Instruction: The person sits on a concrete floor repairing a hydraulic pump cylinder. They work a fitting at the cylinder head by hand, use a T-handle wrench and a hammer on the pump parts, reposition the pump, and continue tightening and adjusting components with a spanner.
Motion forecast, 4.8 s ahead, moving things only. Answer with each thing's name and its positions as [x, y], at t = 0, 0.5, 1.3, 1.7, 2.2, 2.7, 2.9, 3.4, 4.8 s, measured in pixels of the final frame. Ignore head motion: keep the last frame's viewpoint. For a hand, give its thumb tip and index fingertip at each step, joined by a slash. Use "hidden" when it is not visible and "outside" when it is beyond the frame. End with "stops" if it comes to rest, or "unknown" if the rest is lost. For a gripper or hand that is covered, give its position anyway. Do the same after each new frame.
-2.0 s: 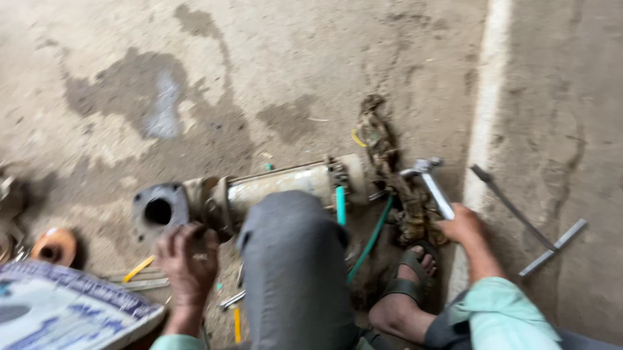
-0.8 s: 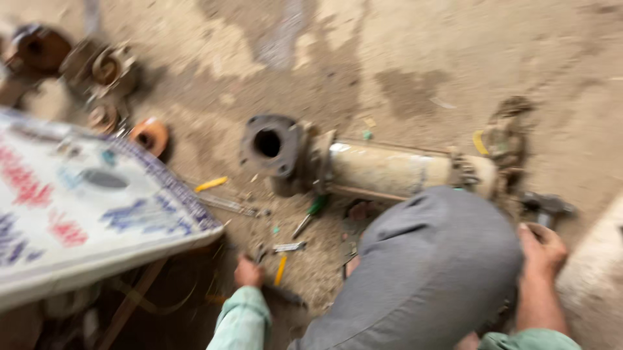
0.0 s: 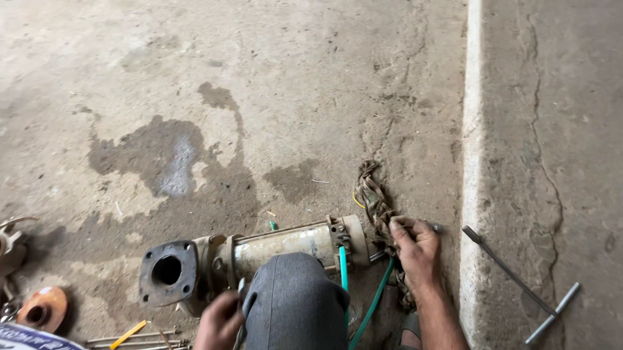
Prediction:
small steel spanner: [240, 297] [336, 219] [385, 208] [374, 212] [364, 231] [346, 199] [348, 197] [387, 240] [400, 236]
left hand: [246, 301]/[246, 293] [348, 212]/[355, 206] [345, 202]/[346, 194] [330, 220]/[325, 219] [331, 222]/[325, 221] [331, 225]/[326, 223] [332, 225]/[326, 221] [333, 218]/[328, 216] [338, 222]/[332, 219]
right hand: [394, 226]/[393, 223] [361, 225]/[361, 208] [389, 209]/[382, 208] [366, 212]/[366, 216] [357, 229]/[358, 225] [337, 200]/[350, 211] [337, 195]/[353, 202] [382, 227]/[384, 236] [405, 198]/[403, 211]

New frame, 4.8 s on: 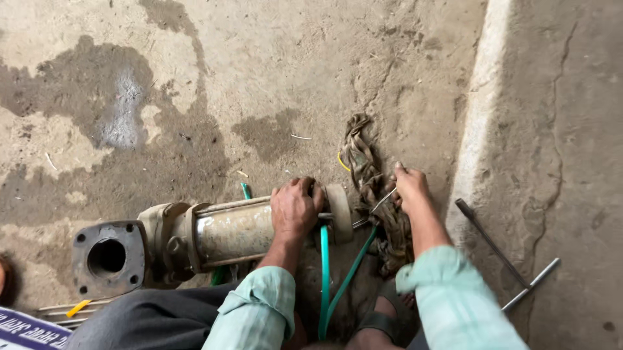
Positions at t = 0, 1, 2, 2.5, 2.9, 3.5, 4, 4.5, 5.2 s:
small steel spanner: [385, 199] [358, 184] [362, 244] [345, 238] [341, 239] [351, 244] [344, 242] stops
left hand: [320, 187]/[313, 183] [317, 184]/[312, 182] [304, 177]/[299, 174] [305, 177]/[299, 175] [306, 178]/[300, 176] stops
right hand: [395, 159]/[390, 173] [357, 148]/[361, 150] [361, 258]/[357, 250] [342, 245]/[342, 245] [340, 248]/[339, 246] [352, 258]/[352, 256] [341, 243]/[343, 235] [338, 244]/[347, 230] [334, 253]/[352, 245]

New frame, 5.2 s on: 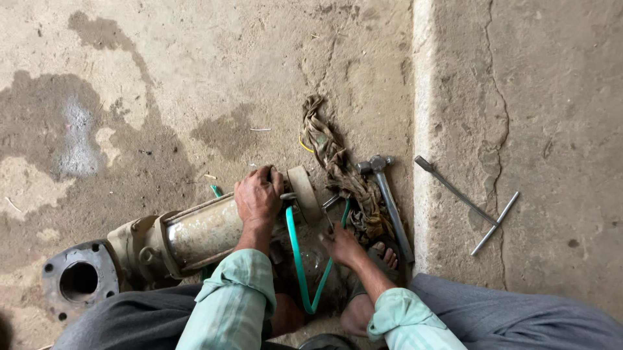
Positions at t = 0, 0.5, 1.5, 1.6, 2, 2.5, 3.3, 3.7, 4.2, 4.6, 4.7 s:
small steel spanner: [328, 221] [332, 187] [312, 171] [313, 172] [312, 170] [318, 174] [307, 138] [302, 123] [356, 154] stops
left hand: [275, 169]/[272, 169] [274, 172]/[270, 169] [279, 175]/[275, 172] [279, 176]/[275, 173] [278, 175]/[275, 173] [277, 175]/[273, 173] [277, 175]/[273, 177] [278, 182]/[275, 183] [277, 178]/[273, 176] [274, 171]/[270, 172] [273, 169]/[270, 170]
right hand: [320, 236]/[336, 224] [338, 192]/[338, 186] [313, 173]/[312, 166] [318, 178]/[316, 171] [315, 174]/[312, 166] [326, 173]/[322, 169] [297, 147]/[292, 137] [306, 125]/[307, 119] [364, 134]/[376, 125] [381, 208]/[396, 201] [374, 203]/[384, 201]

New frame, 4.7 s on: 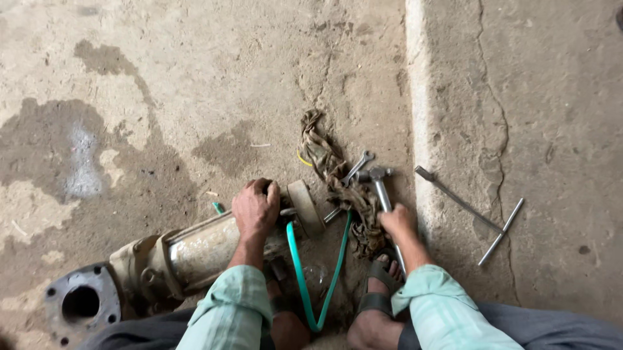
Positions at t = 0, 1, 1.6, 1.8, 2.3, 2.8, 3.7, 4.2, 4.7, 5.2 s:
steel ball-peen hammer: [387, 212] [363, 209] [354, 214] [378, 201] [372, 202] [400, 193] stops
small steel spanner: [356, 167] [356, 167] [356, 167] [356, 167] [355, 165] [353, 164] [326, 188] [325, 192] [323, 188] [315, 179]
right hand: [377, 214]/[388, 211] [362, 215]/[365, 212] [347, 227]/[355, 220] [356, 209]/[365, 206] [362, 210]/[369, 203] [344, 168]/[358, 166] [325, 187]/[328, 187] [328, 192]/[326, 189] [322, 190]/[322, 189] [313, 176]/[317, 184]

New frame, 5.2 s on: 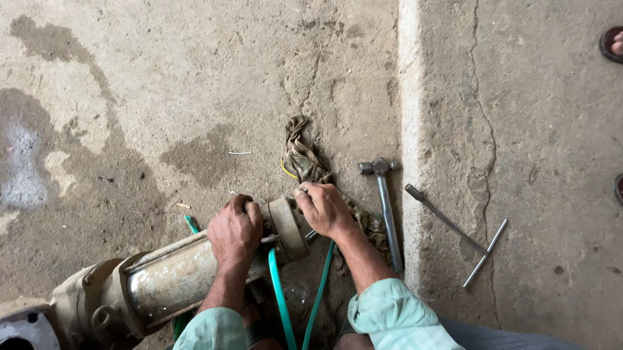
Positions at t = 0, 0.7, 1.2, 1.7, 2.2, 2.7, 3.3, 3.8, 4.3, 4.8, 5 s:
small steel spanner: [300, 194] [288, 195] [289, 194] [269, 157] [295, 198] [295, 187] [270, 155] [266, 155] [275, 161] [269, 154] [267, 155]
left hand: [249, 203]/[250, 203] [251, 205]/[249, 206] [250, 208]/[250, 210] [257, 210]/[254, 210] [260, 215]/[257, 214] [256, 209]/[251, 207] [254, 208]/[248, 208] [258, 211]/[252, 211] stops
right hand: [298, 189]/[301, 197] [270, 165]/[279, 172] [273, 163]/[277, 160] [265, 152]/[271, 153] [279, 163]/[290, 158] [290, 144]/[290, 150] [269, 153]/[271, 158] [265, 148]/[269, 148] [274, 157]/[277, 162] [267, 150]/[271, 155] [265, 149]/[268, 156]

